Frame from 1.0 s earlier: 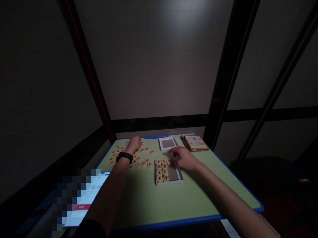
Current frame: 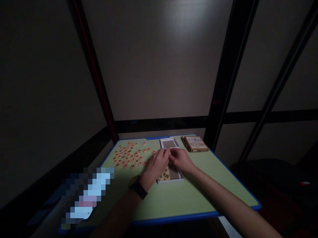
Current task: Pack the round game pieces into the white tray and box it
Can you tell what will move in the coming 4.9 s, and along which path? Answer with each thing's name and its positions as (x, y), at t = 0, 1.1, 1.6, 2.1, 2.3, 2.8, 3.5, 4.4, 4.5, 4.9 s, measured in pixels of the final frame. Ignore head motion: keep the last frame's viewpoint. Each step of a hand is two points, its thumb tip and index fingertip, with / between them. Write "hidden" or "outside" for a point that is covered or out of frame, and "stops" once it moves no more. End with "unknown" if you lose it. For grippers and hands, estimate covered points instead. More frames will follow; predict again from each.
right hand: (168, 155)/(167, 155) (177, 162)/(173, 162) (177, 162)/(173, 162) (173, 163)/(170, 160) (171, 163)/(170, 160) (167, 154)/(166, 151) (176, 161)/(172, 157) (176, 160)/(172, 161) (176, 161)/(171, 161) (173, 163)/(169, 160)

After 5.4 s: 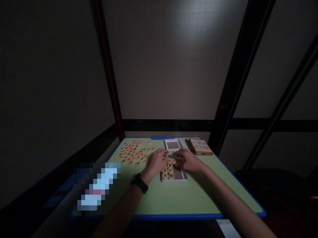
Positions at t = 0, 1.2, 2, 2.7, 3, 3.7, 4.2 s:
round wooden game piece with red character: hidden hidden hidden (157, 147) (169, 151) (167, 153) (170, 155)
left hand: (164, 156)/(169, 153) (132, 150)/(136, 151) (137, 151)/(139, 151) (156, 149)/(158, 147) (170, 153)/(173, 149) (168, 154)/(170, 151) (170, 157)/(172, 153)
right hand: (177, 164)/(173, 158) (185, 156)/(181, 157) (184, 156)/(180, 157) (176, 151)/(173, 149) (173, 150)/(171, 148) (172, 151)/(172, 149) (170, 155)/(172, 151)

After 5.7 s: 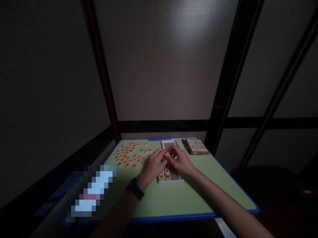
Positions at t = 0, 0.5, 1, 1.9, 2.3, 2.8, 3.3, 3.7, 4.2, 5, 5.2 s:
round wooden game piece with red character: (169, 153) (170, 161) (171, 169) stops
left hand: (164, 158)/(169, 151) (155, 158)/(162, 150) (158, 158)/(165, 155) (167, 165)/(174, 167) (167, 162)/(173, 163) (164, 159)/(168, 161) stops
right hand: (167, 156)/(167, 152) (171, 167)/(170, 166) (180, 159)/(177, 157) (176, 163)/(174, 164) (178, 157)/(176, 156) (175, 166)/(172, 163) (175, 170)/(172, 170) (174, 167)/(171, 168) stops

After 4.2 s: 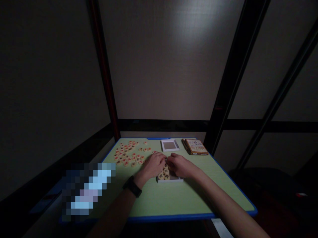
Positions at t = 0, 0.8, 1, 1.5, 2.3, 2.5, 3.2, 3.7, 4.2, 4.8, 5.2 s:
left hand: (164, 159)/(167, 162) (164, 159)/(167, 162) (164, 159)/(167, 162) (164, 159)/(167, 161) (162, 159)/(167, 160) (155, 153)/(160, 150) (152, 149)/(154, 147) (165, 156)/(170, 151) (158, 154)/(160, 148) (117, 153)/(120, 152) (122, 146)/(125, 145)
right hand: (172, 166)/(169, 167) (174, 168)/(170, 167) (174, 167)/(170, 167) (176, 167)/(172, 166) (178, 160)/(172, 157) (177, 159)/(171, 155) (173, 156)/(168, 154) (166, 155)/(166, 150) (168, 151)/(167, 150) (166, 153)/(165, 153) (165, 155)/(164, 154)

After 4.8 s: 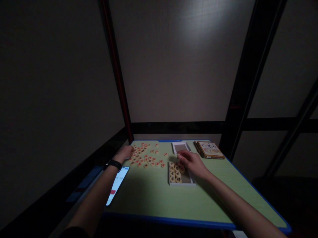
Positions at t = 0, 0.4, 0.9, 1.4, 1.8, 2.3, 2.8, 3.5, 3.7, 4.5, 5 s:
round wooden game piece with red character: hidden hidden hidden (174, 151) (176, 155) (177, 156) (180, 159) hidden hidden hidden hidden
left hand: (131, 154)/(134, 153) (136, 148)/(138, 147) (138, 149)/(139, 149) (173, 152)/(175, 151) (177, 156)/(178, 153) (180, 160)/(179, 155) (180, 159)/(180, 154) (174, 157)/(175, 155) stops
right hand: (177, 156)/(176, 156) (176, 158)/(175, 157) (178, 158)/(176, 155) (186, 158)/(182, 155) (185, 158)/(181, 155) (182, 158)/(180, 154) (180, 159)/(178, 157) (190, 172)/(187, 172) stops

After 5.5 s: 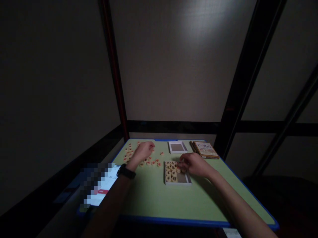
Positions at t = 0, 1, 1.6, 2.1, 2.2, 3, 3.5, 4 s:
left hand: (151, 149)/(156, 149) (145, 158)/(148, 156) (146, 163)/(151, 163) (170, 155)/(174, 152) (173, 155)/(177, 152) (173, 160)/(176, 156) stops
right hand: (180, 164)/(181, 165) (180, 163)/(180, 165) (179, 163)/(180, 165) (174, 159)/(171, 150) (176, 158)/(174, 150) (177, 158)/(176, 154) stops

